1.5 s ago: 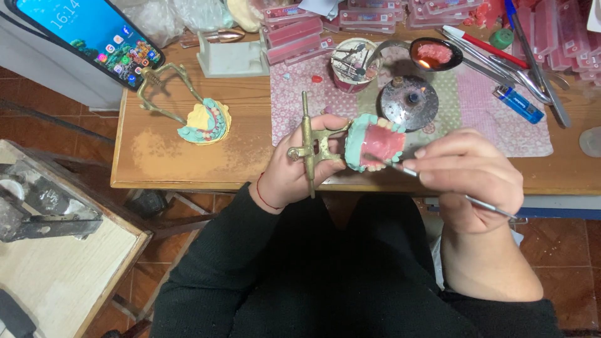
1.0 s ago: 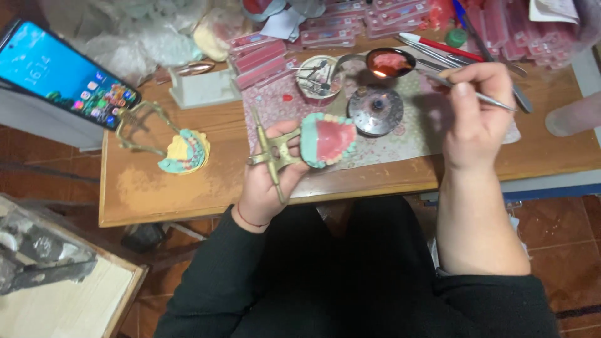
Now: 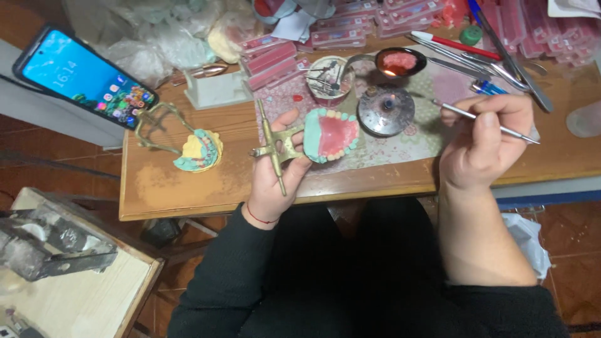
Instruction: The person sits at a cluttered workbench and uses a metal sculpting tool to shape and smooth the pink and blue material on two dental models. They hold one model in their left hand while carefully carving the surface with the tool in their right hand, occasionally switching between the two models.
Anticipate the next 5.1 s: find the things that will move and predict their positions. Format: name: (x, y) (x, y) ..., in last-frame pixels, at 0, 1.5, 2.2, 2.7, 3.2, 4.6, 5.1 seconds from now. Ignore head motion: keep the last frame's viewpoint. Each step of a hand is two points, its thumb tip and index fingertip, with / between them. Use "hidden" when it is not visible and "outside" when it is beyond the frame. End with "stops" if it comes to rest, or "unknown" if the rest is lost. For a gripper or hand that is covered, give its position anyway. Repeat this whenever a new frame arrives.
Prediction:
upper dental model with pink wax palate on brass articulator arm: (322, 137) (284, 138) (319, 153) (316, 152) (318, 154) (336, 157) (330, 155)
metal sculpting tool: (474, 117) (472, 118) (466, 87) (409, 166) (383, 177) (377, 148) (370, 144)
left hand: (311, 158)/(294, 113) (264, 153)/(260, 133) (298, 156)/(291, 152) (296, 153)/(293, 152) (296, 152)/(294, 152) (315, 170)/(309, 152) (331, 170)/(283, 159)
right hand: (487, 116)/(483, 109) (492, 109)/(482, 113) (478, 80)/(466, 85) (428, 172)/(417, 160) (386, 175)/(389, 165) (340, 183)/(377, 157) (340, 179)/(373, 150)

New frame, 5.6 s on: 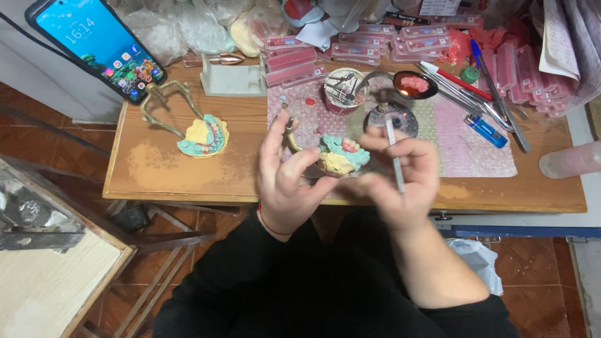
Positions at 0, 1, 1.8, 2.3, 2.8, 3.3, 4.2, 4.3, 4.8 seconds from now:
upper dental model with pink wax palate on brass articulator arm: (338, 157) (345, 142) stops
metal sculpting tool: (393, 143) (475, 115) (435, 165) (441, 160) (451, 151) (462, 152) (454, 154) stops
left hand: (344, 168)/(310, 149) (350, 155)/(322, 128) (350, 162)/(324, 129) (352, 162)/(324, 130) (350, 158)/(325, 130) (349, 159)/(326, 132) (346, 160)/(324, 134) stops
right hand: (366, 174)/(396, 149) (494, 114)/(474, 115) (439, 166)/(432, 158) (446, 161)/(441, 149) (454, 150)/(454, 144) (458, 148)/(461, 141) (448, 150)/(453, 146) (452, 151)/(456, 145) (445, 156)/(449, 156)

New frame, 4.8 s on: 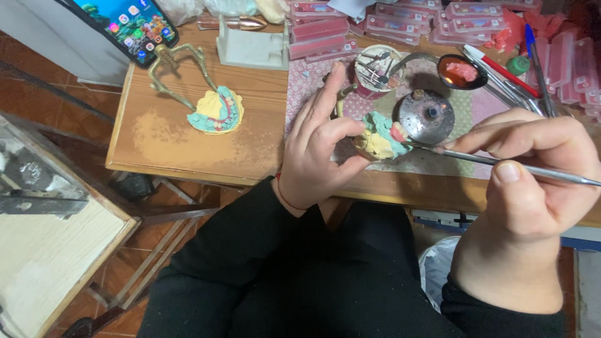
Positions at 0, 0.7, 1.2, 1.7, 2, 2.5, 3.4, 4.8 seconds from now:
metal sculpting tool: (507, 164) (496, 131) (499, 132) (498, 132) (536, 127) (530, 114) (482, 204) (567, 171)
left hand: (377, 151)/(355, 122) (371, 148)/(348, 121) (374, 150)/(350, 121) (377, 152)/(358, 139) (371, 149)/(363, 143) (368, 152)/(365, 147) (371, 148)/(364, 143) (380, 156)/(346, 134)
right hand: (501, 166)/(503, 165) (514, 120)/(496, 130) (510, 122)/(494, 127) (510, 122)/(494, 127) (554, 120)/(533, 123) (548, 102)/(524, 110) (456, 178)/(463, 175) (586, 177)/(565, 162)

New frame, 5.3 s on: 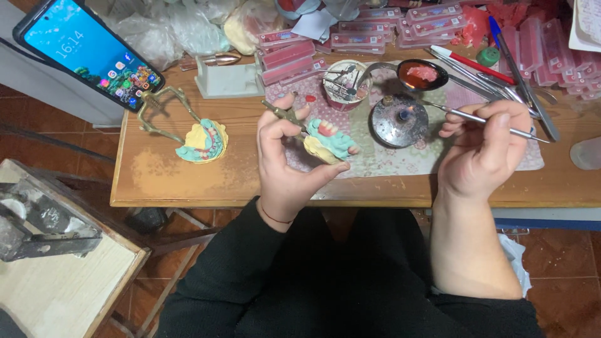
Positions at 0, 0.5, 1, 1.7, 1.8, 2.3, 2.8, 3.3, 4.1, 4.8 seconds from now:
upper dental model with pink wax palate on brass articulator arm: (324, 142) (323, 144) (333, 150) (341, 151) (344, 154) (345, 152) (345, 152) (346, 150) stops
metal sculpting tool: (481, 120) (480, 124) (480, 126) (470, 105) (475, 105) (482, 117) (429, 170) (419, 177) (459, 177) (495, 109)
left hand: (347, 163)/(295, 126) (348, 166)/(303, 132) (350, 170)/(317, 143) (339, 176)/(324, 159) (339, 178)/(323, 165) (340, 174)/(325, 164) (342, 172)/(320, 167) (342, 171)/(319, 166) (340, 172)/(320, 163) (336, 170)/(321, 164)
right hand: (508, 114)/(488, 118) (501, 123)/(482, 126) (506, 122)/(486, 126) (490, 102)/(478, 104) (485, 97)/(473, 100) (497, 112)/(481, 114) (441, 176)/(434, 164) (423, 176)/(426, 163) (442, 171)/(448, 160) (513, 103)/(493, 111)

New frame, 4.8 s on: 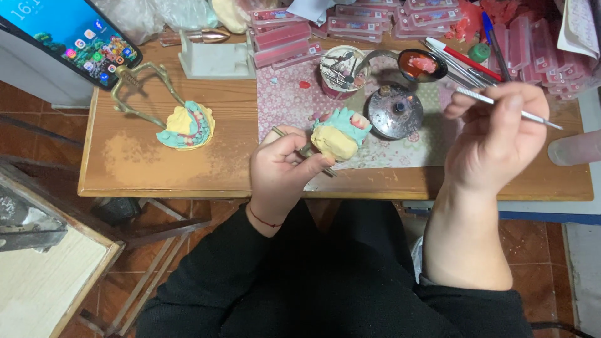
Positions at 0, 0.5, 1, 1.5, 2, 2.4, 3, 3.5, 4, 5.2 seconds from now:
upper dental model with pink wax palate on brass articulator arm: (337, 137) (335, 135) (336, 135) (336, 135) (337, 136) (338, 137) (337, 138) (338, 139) (331, 136) (338, 160)
metal sculpting tool: (494, 102) (429, 158) (431, 166) (443, 161) (454, 159) (455, 159) (453, 154) (442, 150) (419, 143) (394, 141)
left hand: (331, 160)/(314, 154) (330, 160)/(315, 150) (329, 159)/(315, 150) (330, 160)/(313, 150) (329, 161)/(313, 150) (330, 162)/(312, 152) (329, 162)/(315, 152) (331, 162)/(315, 152) (325, 162)/(315, 149) (341, 188)/(311, 99)
right hand: (513, 96)/(491, 104) (444, 165)/(434, 152) (443, 171)/(443, 155) (454, 163)/(458, 146) (450, 156)/(457, 145) (452, 153)/(463, 141) (457, 153)/(455, 140) (446, 152)/(448, 139) (394, 149)/(399, 147) (350, 179)/(389, 164)

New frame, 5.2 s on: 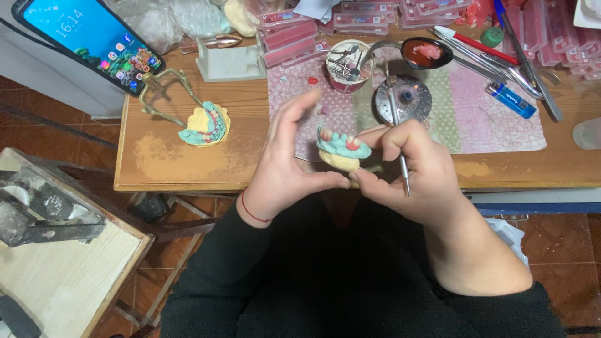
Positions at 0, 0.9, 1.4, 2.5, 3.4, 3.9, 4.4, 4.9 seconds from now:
upper dental model with pink wax palate on brass articulator arm: (342, 152) (340, 142) (338, 137) (335, 139) (334, 138) (334, 142) (333, 143) (336, 150)
metal sculpting tool: (396, 131) (511, 74) (486, 79) (408, 158) (422, 153) (463, 140) (488, 74) (440, 131)
left hand: (347, 180)/(314, 95) (348, 164)/(342, 125) (349, 159)/(339, 121) (351, 158)/(338, 118) (348, 164)/(337, 121) (345, 167)/(336, 123) (343, 173)/(341, 128) (340, 181)/(343, 137)
right hand: (355, 170)/(391, 154) (505, 85)/(501, 56) (500, 70)/(480, 76) (409, 157)/(403, 146) (417, 154)/(415, 144) (454, 148)/(446, 135) (506, 67)/(486, 78) (458, 126)/(437, 131)

